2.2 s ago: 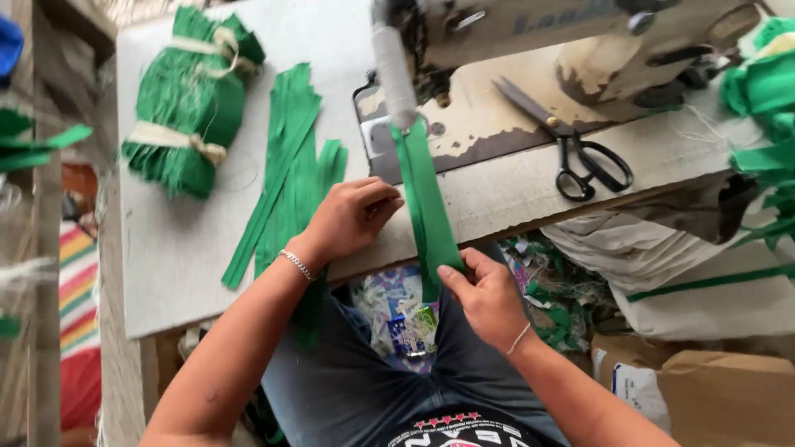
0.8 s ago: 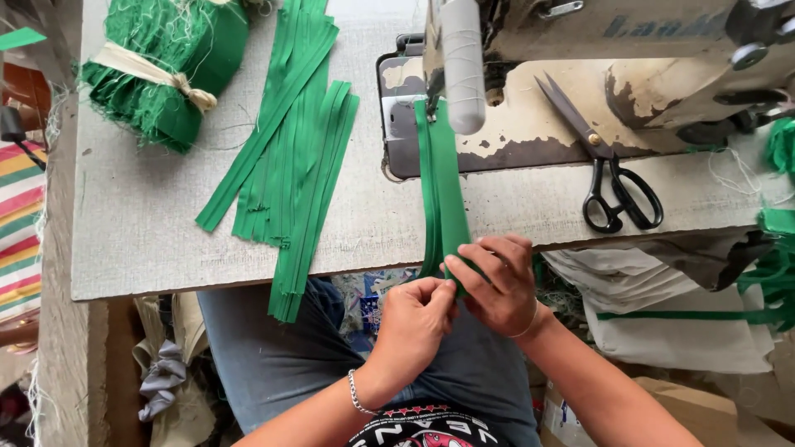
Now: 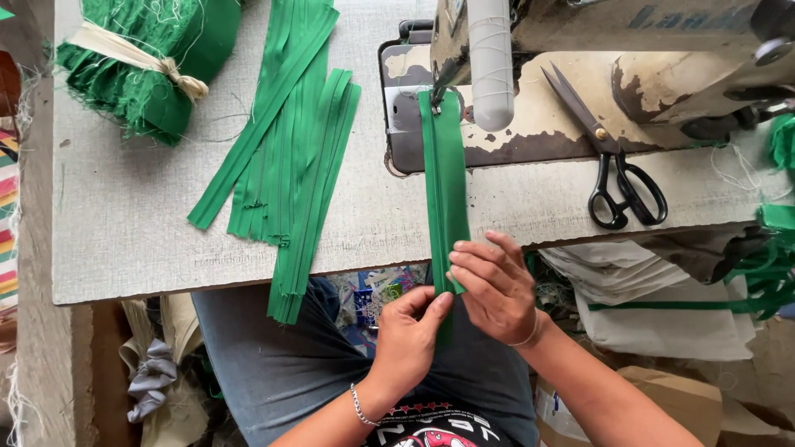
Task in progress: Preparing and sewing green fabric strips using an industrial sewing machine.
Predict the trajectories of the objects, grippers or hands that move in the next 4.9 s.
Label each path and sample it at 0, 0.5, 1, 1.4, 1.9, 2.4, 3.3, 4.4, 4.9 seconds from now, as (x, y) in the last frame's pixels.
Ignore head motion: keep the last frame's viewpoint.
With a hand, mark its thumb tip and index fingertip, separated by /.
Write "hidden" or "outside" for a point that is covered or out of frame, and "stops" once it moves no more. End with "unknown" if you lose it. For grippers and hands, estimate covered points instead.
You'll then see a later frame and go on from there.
green fabric strip: (453, 192) (450, 194) (464, 171) (463, 130) (475, 199) (457, 195) (453, 186) (454, 161) (453, 116)
green zipper: (436, 211) (436, 213) (433, 176) (449, 207) (455, 173) (440, 204) (437, 186) (445, 205) (446, 200)
left hand: (449, 296)/(444, 319) (447, 305)/(432, 287) (474, 221)/(478, 218) (448, 124)/(460, 114) (466, 212)/(475, 226) (425, 228)/(436, 196) (442, 258)/(445, 224) (436, 241)/(442, 200) (424, 198)/(425, 168)
right hand: (453, 279)/(450, 273) (455, 276)/(447, 271) (484, 242)/(488, 238) (553, 141)/(550, 128) (467, 184)/(456, 167) (451, 213)/(442, 200) (444, 222)/(441, 207) (448, 197)/(445, 183) (445, 155)/(442, 147)

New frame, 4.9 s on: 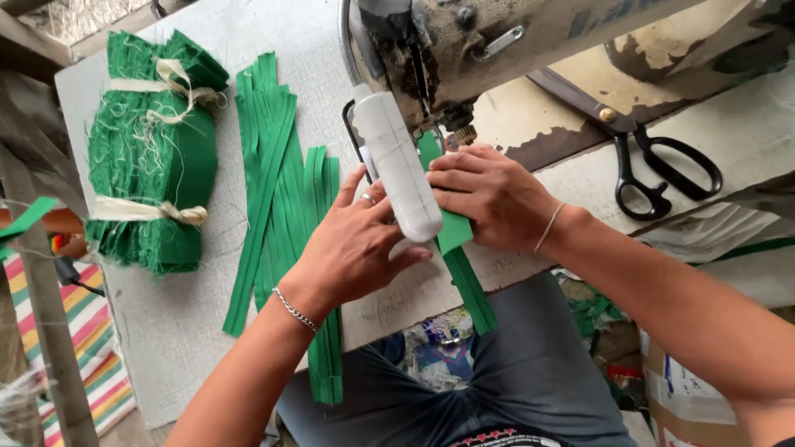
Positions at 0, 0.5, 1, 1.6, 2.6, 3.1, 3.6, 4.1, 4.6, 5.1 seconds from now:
green fabric strip: (432, 161) (438, 205) (443, 195) (441, 203) (447, 192) (448, 187) (441, 204) (424, 183) (425, 180) (432, 194)
green zipper: (447, 255) (435, 243) (436, 236) (426, 230) (440, 244) (443, 245) (425, 220) (414, 214) (416, 214) (422, 214)
left hand: (429, 252)/(422, 218) (438, 247)/(438, 241) (445, 245)/(452, 246) (444, 243)/(431, 230) (445, 230)/(442, 240) (452, 225)/(454, 229) (444, 267)/(444, 254) (450, 289)/(447, 261) (454, 299)/(448, 262) (457, 303)/(449, 264)
right hand: (436, 204)/(430, 197) (457, 245)/(445, 240) (460, 244)/(450, 241) (456, 252)/(452, 259) (453, 228)/(452, 228) (457, 219)/(452, 222) (453, 251)/(452, 252) (454, 254)/(446, 250) (467, 268)/(455, 256) (466, 260)/(451, 252)

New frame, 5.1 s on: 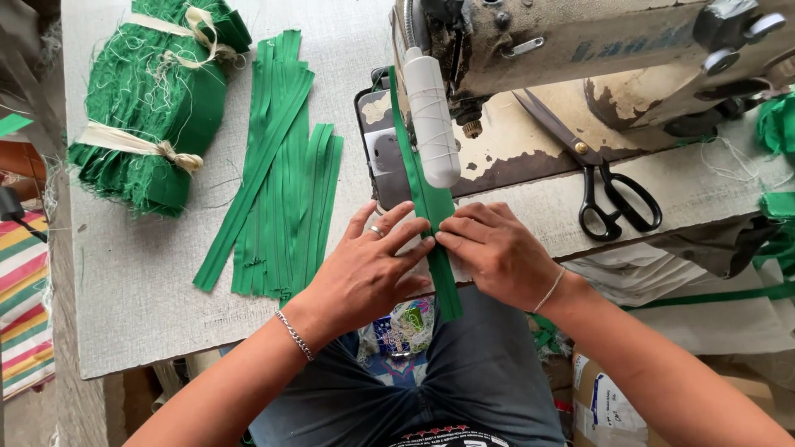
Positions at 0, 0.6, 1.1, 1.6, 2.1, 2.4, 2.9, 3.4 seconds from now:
green fabric strip: (426, 180) (426, 179) (427, 179) (428, 203) (439, 159) (435, 136) (416, 99) (394, 59)
green zipper: (417, 192) (416, 192) (417, 194) (415, 193) (432, 234) (431, 230) (427, 222) (392, 102)
left hand: (432, 283)/(430, 247) (431, 282)/(430, 247) (426, 283)/(425, 250) (427, 282)/(433, 238) (420, 250)/(418, 213) (410, 212)/(403, 183) (412, 206)/(398, 185) (415, 209)/(414, 179)
right hand: (447, 244)/(434, 235) (438, 245)/(430, 238) (449, 256)/(434, 245) (433, 287)/(435, 242) (426, 254)/(432, 212) (418, 220)/(425, 178) (416, 211)/(426, 175) (411, 214)/(425, 171)

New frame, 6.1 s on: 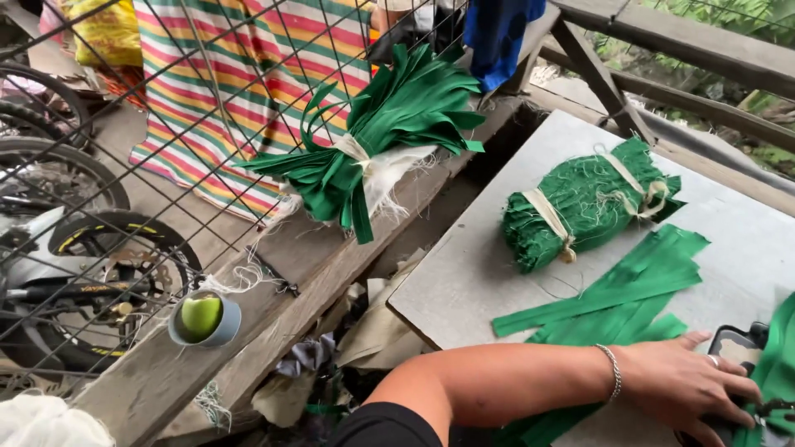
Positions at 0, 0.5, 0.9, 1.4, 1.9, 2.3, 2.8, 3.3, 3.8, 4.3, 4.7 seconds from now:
green fabric strip: (784, 354) (794, 344) (788, 310) (776, 357) (789, 353) (782, 361) (786, 352) stops
green zipper: (766, 372) (770, 369) (765, 323) (747, 386) (759, 379) (756, 385) (755, 371) stops
left hand: outside/(753, 426) (737, 341)/(751, 333) outside/(792, 235) outside outside outside outside outside outside outside outside

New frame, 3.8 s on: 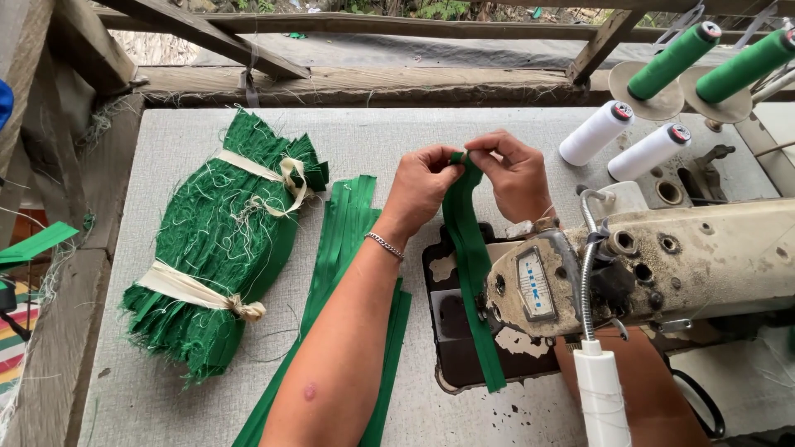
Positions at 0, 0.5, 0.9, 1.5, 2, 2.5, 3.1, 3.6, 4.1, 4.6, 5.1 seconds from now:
green fabric strip: (471, 242) (471, 240) (472, 243) (472, 241) (472, 239) (474, 237) (473, 238) (474, 232) (481, 224) (479, 220) (468, 227)
green zipper: (466, 273) (465, 271) (466, 271) (466, 268) (466, 266) (466, 264) (466, 264) (466, 264) (470, 258) (472, 258) (462, 262)
left hand: (466, 166)/(473, 157) (463, 161)/(452, 152) (462, 160)/(451, 142) (458, 153)/(436, 138) (459, 148)/(436, 129) (456, 152)/(433, 134) (457, 152)/(434, 134) (453, 147)/(433, 131) (471, 190)/(457, 158) (465, 183)/(451, 147) (63, 99)/(131, 18)
right hand: (471, 152)/(467, 145) (473, 150)/(467, 157) (468, 158)/(463, 163) (470, 153)/(466, 150) (473, 146)/(467, 150) (468, 147)/(465, 151) (469, 148)/(467, 150) (442, 185)/(445, 144) (464, 150)/(471, 154) (469, 146)/(479, 141) (507, 145)/(509, 134)

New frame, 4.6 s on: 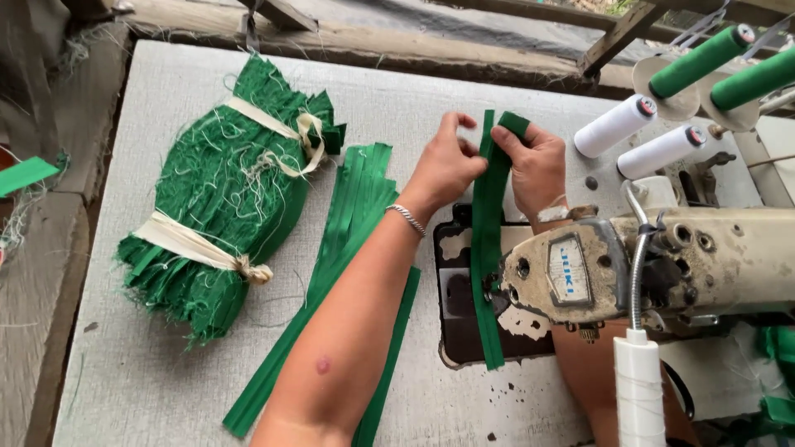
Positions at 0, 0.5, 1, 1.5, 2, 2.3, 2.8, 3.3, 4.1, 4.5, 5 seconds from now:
green fabric strip: hidden hidden hidden hidden hidden hidden (246, 441) outside outside outside outside
green zipper: hidden hidden outside outside outside outside outside outside (385, 441) outside outside
left hand: (484, 165)/(473, 126) (70, 12)/outside (233, 439)/(228, 440) (207, 294)/(166, 264) (267, 243)/(252, 197) (270, 241)/(246, 187) (289, 211)/(231, 162) (354, 304)/(325, 278) (362, 388)/(370, 350) (351, 396)/(361, 357) outside
right hand: (492, 127)/(502, 124) (524, 131)/(527, 120) (560, 187)/(564, 181) (408, 427)/(410, 432) (219, 304)/(243, 295) (254, 308)/(266, 306) outside outside outside outside outside

